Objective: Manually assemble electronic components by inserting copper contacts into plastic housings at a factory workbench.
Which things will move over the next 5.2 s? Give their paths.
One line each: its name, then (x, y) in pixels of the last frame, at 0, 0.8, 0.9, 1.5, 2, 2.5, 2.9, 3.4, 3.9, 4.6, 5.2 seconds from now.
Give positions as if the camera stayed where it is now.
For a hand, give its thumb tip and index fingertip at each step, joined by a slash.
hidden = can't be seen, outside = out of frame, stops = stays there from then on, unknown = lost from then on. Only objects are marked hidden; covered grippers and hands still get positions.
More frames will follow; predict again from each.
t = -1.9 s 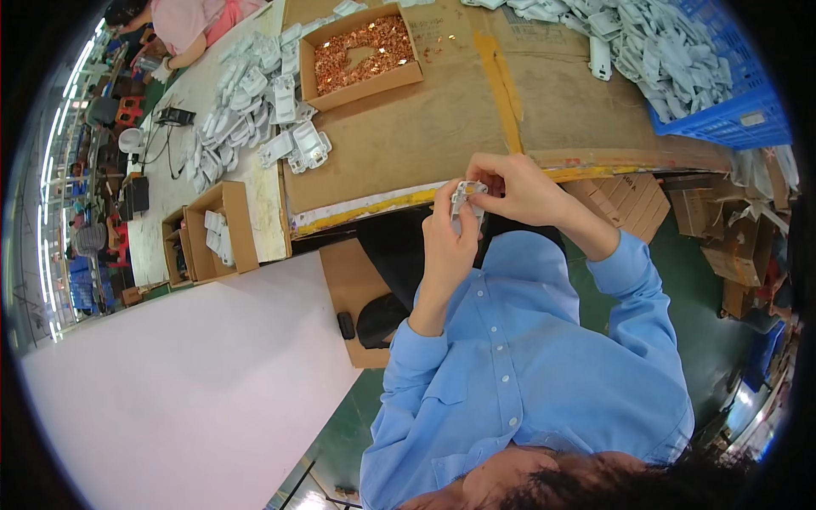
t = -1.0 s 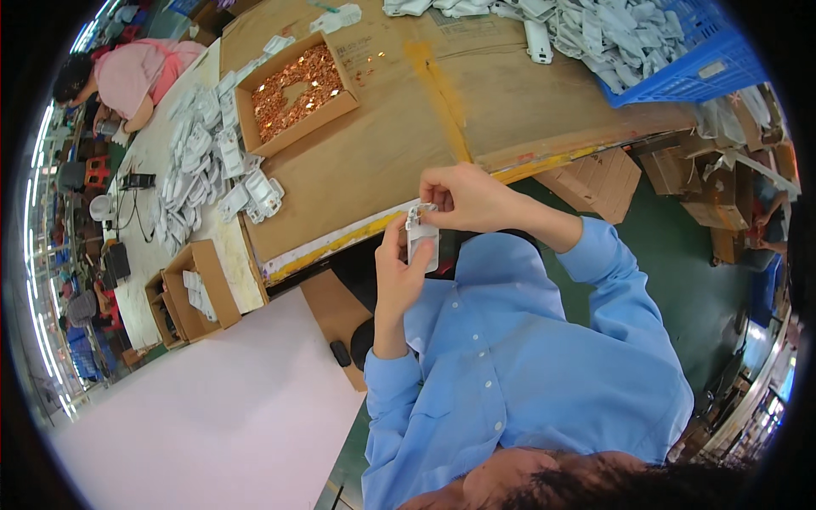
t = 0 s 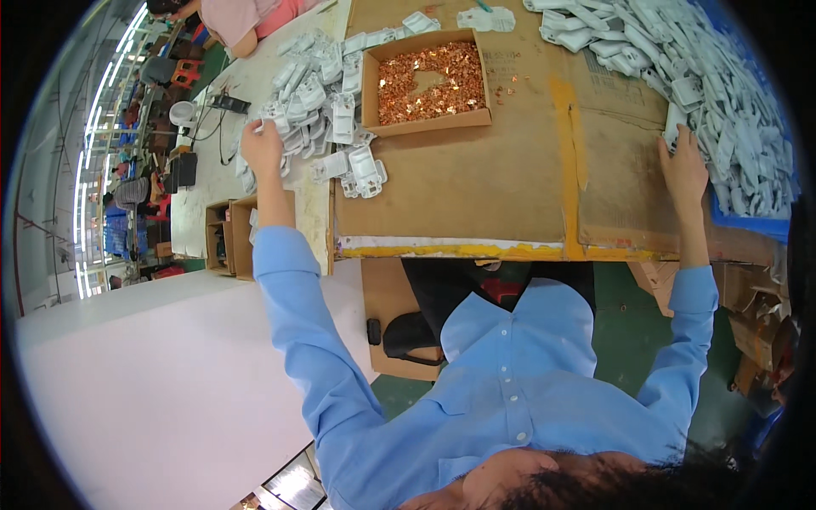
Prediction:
white plastic housing: hidden hidden hidden hidden hidden (672, 134) (537, 238) (463, 237) (443, 261) (445, 256) (463, 245)
white plastic housing: (672, 124) (672, 118) (670, 116) (675, 123) (640, 140) stops
left hand: (268, 120)/(260, 123) (386, 218)/(386, 211) (407, 234)/(407, 227) (440, 258)/(444, 248) (453, 249)/(455, 235) (460, 249)/(462, 236) (512, 255)/(512, 233) (461, 259)/(459, 241) (459, 282)/(445, 246) (459, 276)/(447, 241) (475, 269)/(463, 227)
right hand: (663, 136)/(679, 126) (673, 126)/(677, 122) (670, 125)/(677, 120) (673, 129)/(683, 120) (676, 130)/(682, 126) (672, 135)/(680, 122) (536, 243)/(542, 220) (474, 150)/(475, 140) (451, 59)/(450, 60) (443, 67)/(444, 65) (504, 141)/(502, 140)

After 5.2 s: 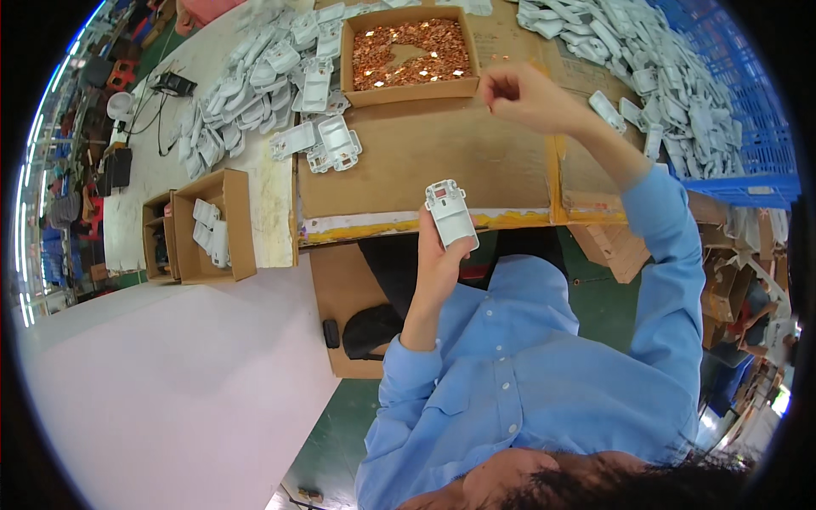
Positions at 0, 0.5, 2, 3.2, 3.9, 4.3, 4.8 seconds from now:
white plastic housing: (451, 215) (503, 230) (512, 253) (519, 246) (515, 246) stops
left hand: (468, 239)/(449, 197) (516, 258)/(506, 213) (521, 273)/(517, 232) (520, 237)/(521, 225) (514, 236)/(518, 232) stops
right hand: (495, 108)/(494, 106) (533, 223)/(528, 219) (524, 240)/(527, 232) (528, 232)/(536, 221) (526, 234)/(534, 224) (532, 237)/(535, 225) (521, 238)/(524, 224)

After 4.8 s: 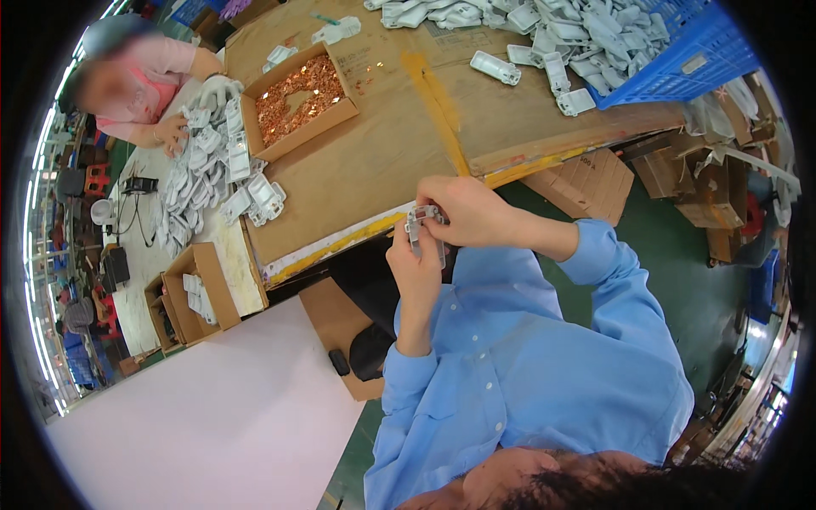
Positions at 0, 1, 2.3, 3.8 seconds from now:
white plastic housing: (427, 231) (180, 179) hidden hidden
white plastic housing: (495, 68) (484, 73) (342, 244) hidden
left hand: (427, 223)/(431, 217) (176, 176)/(173, 180) (367, 256)/(356, 236) unknown
right hand: (431, 222)/(430, 208) (485, 87)/(487, 81) (311, 90)/(312, 85) (319, 87)/(316, 83)

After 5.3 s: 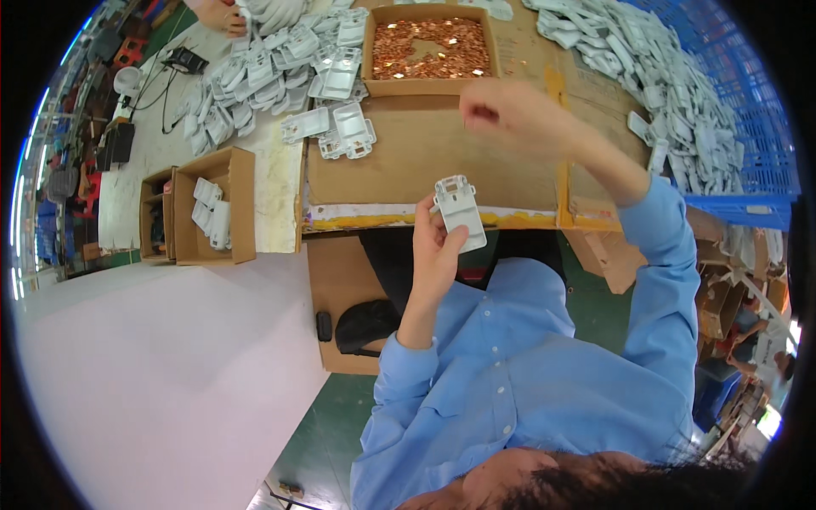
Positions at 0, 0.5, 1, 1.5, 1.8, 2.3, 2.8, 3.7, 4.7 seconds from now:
white plastic housing: (460, 213) (519, 229) (526, 238) (530, 235) (531, 240) (533, 231) (533, 235) (526, 239) (522, 240)
left hand: (464, 230)/(444, 194) (516, 244)/(504, 200) (532, 247)/(523, 206) (531, 246)/(522, 203) (532, 245)/(527, 207) (528, 226)/(526, 212) (529, 234)/(529, 220) (519, 236)/(520, 224) (521, 237)/(516, 222)
right hand: (474, 119)/(475, 117) (529, 218)/(533, 213) (540, 226)/(547, 221) (543, 220)/(550, 212) (542, 224)/(552, 205) (542, 227)/(552, 214) (536, 230)/(542, 220) (528, 232)/(534, 221) (531, 238)/(536, 223)

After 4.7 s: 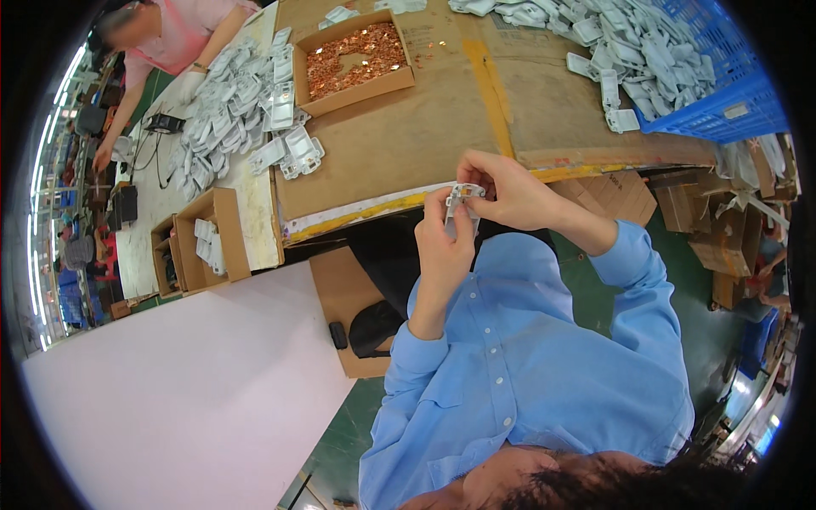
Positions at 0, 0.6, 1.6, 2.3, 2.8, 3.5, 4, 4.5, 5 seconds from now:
white plastic housing: (463, 207) (461, 207) (415, 203) (201, 131) hidden hidden hidden hidden hidden
white plastic housing: (622, 120) (622, 120) (622, 120) (616, 129) (463, 144) (374, 228) (370, 225) (367, 221) (400, 205)
left hand: (463, 204)/(457, 192) (461, 207)/(456, 194) (411, 212)/(410, 208) (205, 131)/(198, 139) (442, 199)/(400, 151) (407, 241)/(382, 215) (403, 242)/(382, 215) (395, 238)/(380, 210) (410, 225)/(425, 191)
right hand: (468, 203)/(469, 187) (466, 205)/(466, 189) (500, 169)/(501, 148) (613, 137)/(616, 132) (485, 162)/(484, 159) (361, 48)/(369, 44) (357, 57)/(366, 47) (354, 60)/(367, 54) (416, 189)/(417, 184)

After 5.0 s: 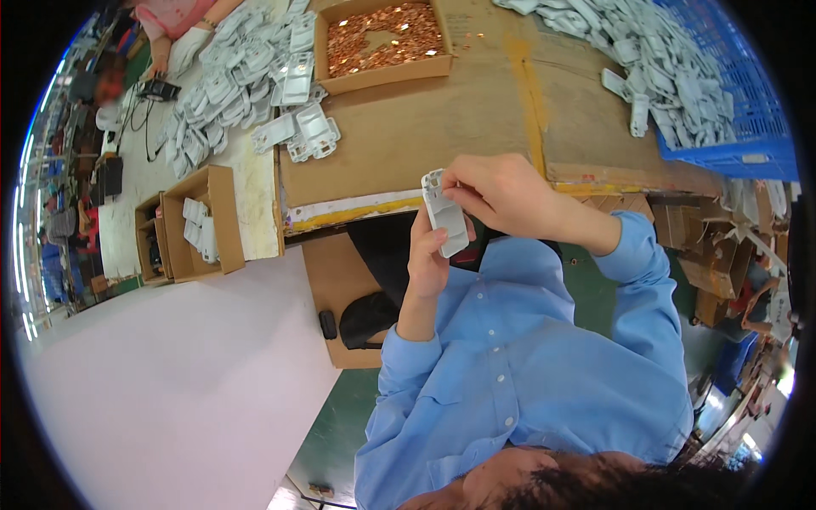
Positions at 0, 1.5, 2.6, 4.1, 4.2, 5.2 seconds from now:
white plastic housing: (445, 213) (510, 244) (508, 242) (505, 236) (505, 236) (333, 155)
left hand: (440, 229)/(454, 192) (481, 224)/(482, 209) (485, 223)/(487, 212) (490, 222)/(488, 208) (492, 221)/(490, 207) (309, 169)/(316, 171)
right hand: (452, 192)/(454, 187) (496, 213)/(502, 199) (498, 219)/(505, 203) (500, 215)/(507, 200) (501, 214)/(509, 200) (588, 125)/(601, 111)

